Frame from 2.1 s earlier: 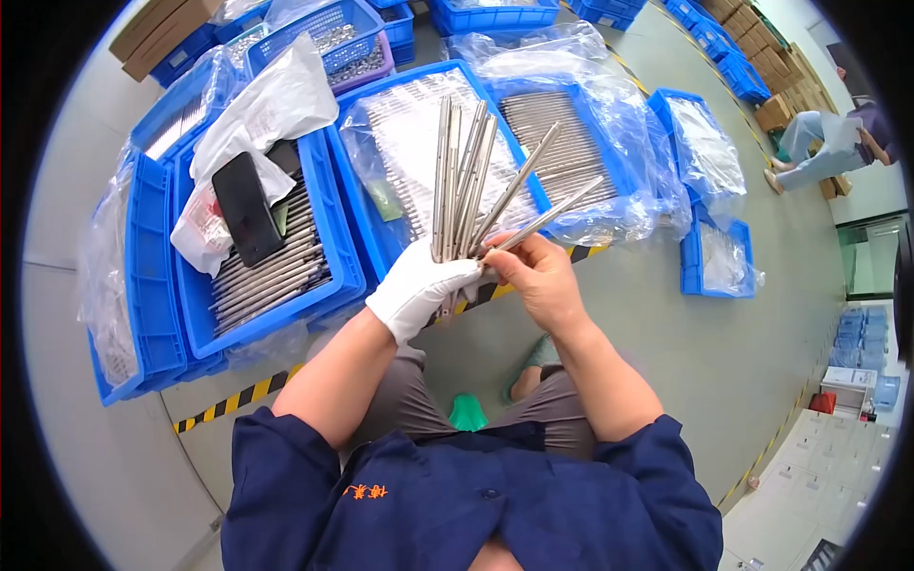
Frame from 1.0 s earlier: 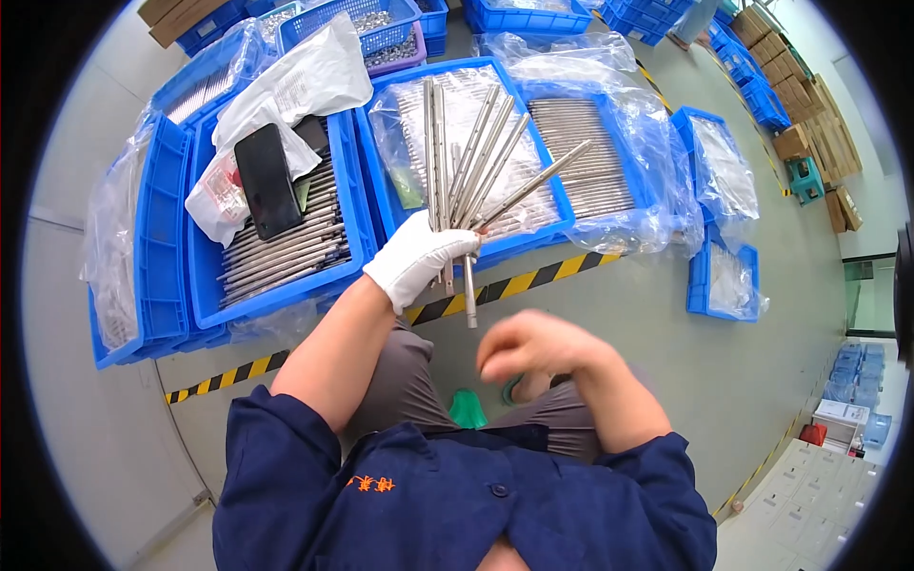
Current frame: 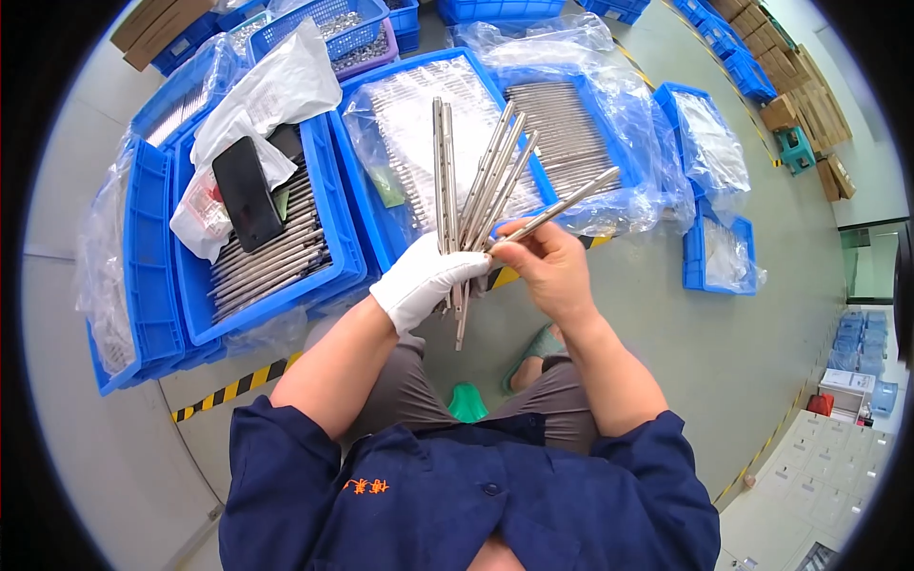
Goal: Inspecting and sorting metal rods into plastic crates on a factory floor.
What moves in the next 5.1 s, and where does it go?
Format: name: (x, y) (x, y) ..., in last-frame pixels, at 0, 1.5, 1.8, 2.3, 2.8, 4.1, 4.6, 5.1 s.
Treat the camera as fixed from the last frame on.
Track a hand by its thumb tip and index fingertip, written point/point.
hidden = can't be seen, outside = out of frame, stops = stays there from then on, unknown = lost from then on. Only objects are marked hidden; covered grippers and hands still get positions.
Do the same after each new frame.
bundle of steel rods: (463, 223) (443, 218) (458, 231) (450, 226) (454, 221) (431, 207) (473, 247) (463, 242)
small metal ring gauge: hidden (552, 219) hidden hidden hidden hidden (571, 206) hidden
left hand: (491, 263)/(488, 259) (468, 251)/(472, 243) (483, 276)/(479, 271) (476, 283)/(484, 263) (485, 261)/(490, 247) (458, 246)/(466, 223) (498, 274)/(492, 280) (496, 269)/(498, 264)
right hand: (501, 246)/(500, 233) (550, 221)/(542, 215) (589, 179)/(569, 175) (575, 216)/(569, 207) (526, 219)/(517, 214) (489, 327)/(480, 322) (582, 205)/(569, 198) (539, 213)/(533, 212)

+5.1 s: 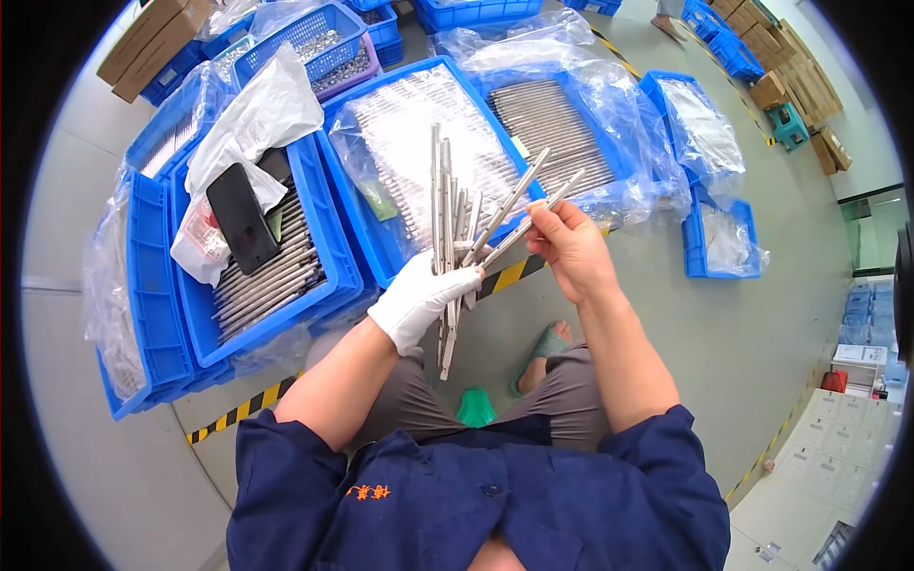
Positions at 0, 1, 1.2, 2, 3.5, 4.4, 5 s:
bundle of steel rods: (453, 250) (419, 228) (466, 267) (468, 255) (390, 227) (484, 288) (485, 293)
small metal ring gauge: hidden hidden (587, 194) hidden hidden (553, 199) (563, 225)
left hand: (487, 274)/(490, 269) (436, 256)/(445, 233) (473, 307)/(489, 292) (487, 286)/(493, 274) (424, 243)/(424, 215) (506, 298)/(508, 312) (509, 312)/(501, 322)
right hand: (526, 215)/(521, 214) (482, 317)/(479, 315) (605, 188)/(578, 188) (499, 249)/(493, 237) (448, 363)/(439, 368) (561, 202)/(541, 188) (571, 231)/(550, 213)

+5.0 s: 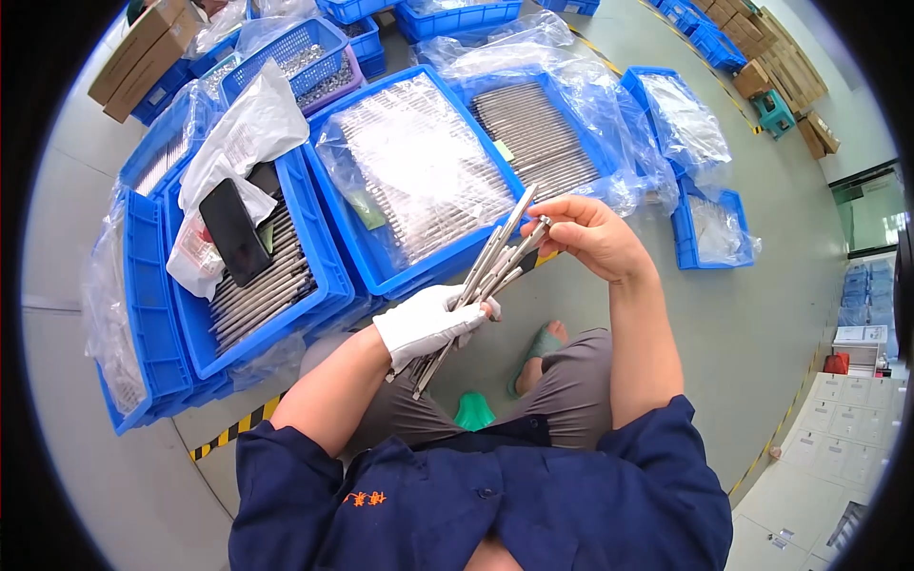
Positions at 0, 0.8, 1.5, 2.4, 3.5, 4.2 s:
bundle of steel rods: (471, 293) (447, 287) (420, 258) (469, 299) (465, 285) (411, 264)
left hand: (496, 311)/(490, 321) (478, 279)/(478, 285) (449, 260)/(450, 233) (480, 331)/(493, 321) (469, 316)/(478, 312) (442, 250)/(445, 204)
right hand: (552, 227)/(531, 211) (497, 250)/(489, 243) (444, 345)/(437, 348) (559, 210)/(552, 203) (527, 222)/(520, 215) (516, 223)/(496, 232)

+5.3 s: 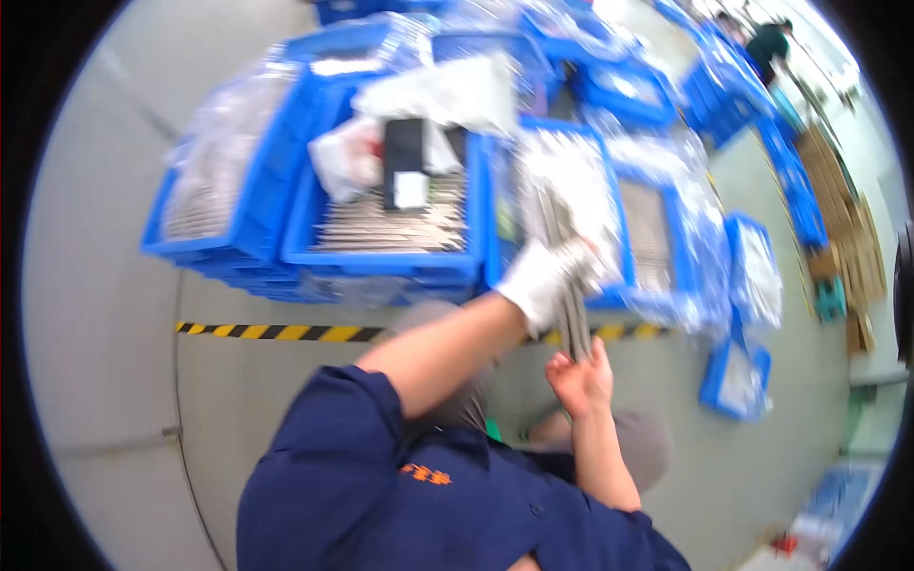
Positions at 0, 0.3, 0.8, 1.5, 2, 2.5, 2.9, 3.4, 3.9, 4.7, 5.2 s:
bundle of steel rods: (564, 271) (609, 274) (431, 268) (377, 208) (343, 23) (343, 63) (344, 77) (341, 72) hidden hidden hidden
left hand: (590, 242)/(586, 249) (628, 335)/(619, 307) (469, 291)/(459, 285) (412, 228)/(413, 220) (351, 42)/(340, 48) (345, 76)/(336, 80) (342, 93)/(334, 97) (361, 79)/(342, 68) (339, 93)/(355, 70) (312, 92)/(346, 73) (384, 5)/outside
right hand: (597, 338)/(575, 337) (613, 314)/(600, 300) (789, 539)/(720, 567) (787, 527)/(721, 556) (470, 173)/(483, 168) (479, 191)/(493, 195) (483, 198)/(498, 206) (481, 198)/(497, 205) (485, 200)/(500, 206) (462, 192)/(480, 192) (447, 170)/(461, 174)

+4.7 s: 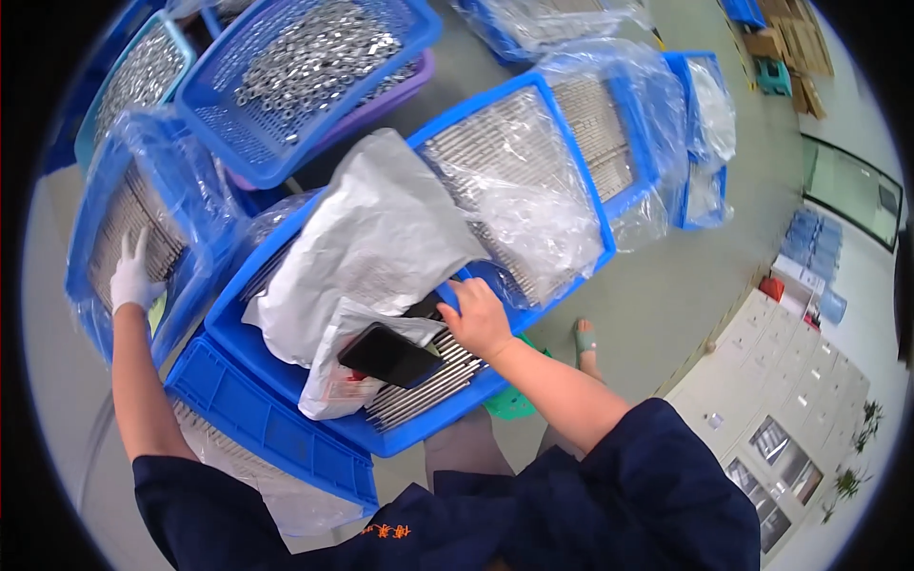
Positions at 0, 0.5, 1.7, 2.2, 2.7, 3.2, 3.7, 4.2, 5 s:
bundle of steel rods: hidden hidden hidden hidden hidden (584, 140) (583, 138) (582, 146) (642, 172)
left hand: (150, 290)/(143, 226) (100, 240)/(76, 200) (697, 282)/(716, 265) (594, 166)/(590, 149) (576, 152)/(562, 124) (582, 158)/(576, 127) (575, 152)/(573, 142) (576, 153)/(570, 150) (632, 195)/(622, 185)
right hand: (441, 307)/(451, 283) (412, 304)/(420, 281) (720, 470)/(710, 475) (713, 371)/(702, 379) (710, 337)/(705, 342) (708, 331)/(702, 336) (707, 328)/(702, 332) (698, 325)/(696, 329) (670, 311)/(664, 317)

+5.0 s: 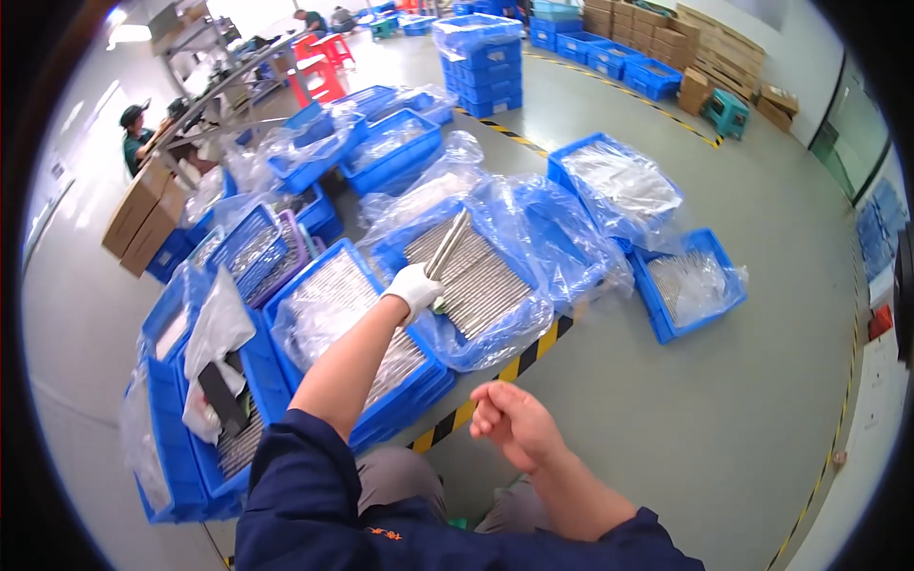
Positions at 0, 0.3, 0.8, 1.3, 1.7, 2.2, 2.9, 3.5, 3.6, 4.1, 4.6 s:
bundle of steel rods: (440, 257) (419, 410) (413, 551) (366, 481) (379, 434) (358, 382) (350, 388) (346, 393) (346, 394) (344, 393) (344, 385)
left hand: (441, 285)/(439, 283) (444, 452)/(446, 434) outside/(454, 569) (379, 507)/(391, 498) (369, 465)/(399, 458) (350, 429)/(362, 432) (354, 429)/(365, 424) (361, 432)/(372, 425) (362, 432)/(371, 426) (356, 433)/(367, 427) (358, 424)/(368, 412)
right hand: (496, 387)/(477, 396) (512, 323)/(483, 327) (369, 504)/(372, 518) (372, 429)/(356, 425) (385, 374)/(386, 392) (402, 356)/(396, 363) (436, 327)/(426, 311) (417, 351)/(416, 324) (416, 351)/(415, 326) (422, 388)/(410, 371) (375, 406)/(371, 399)

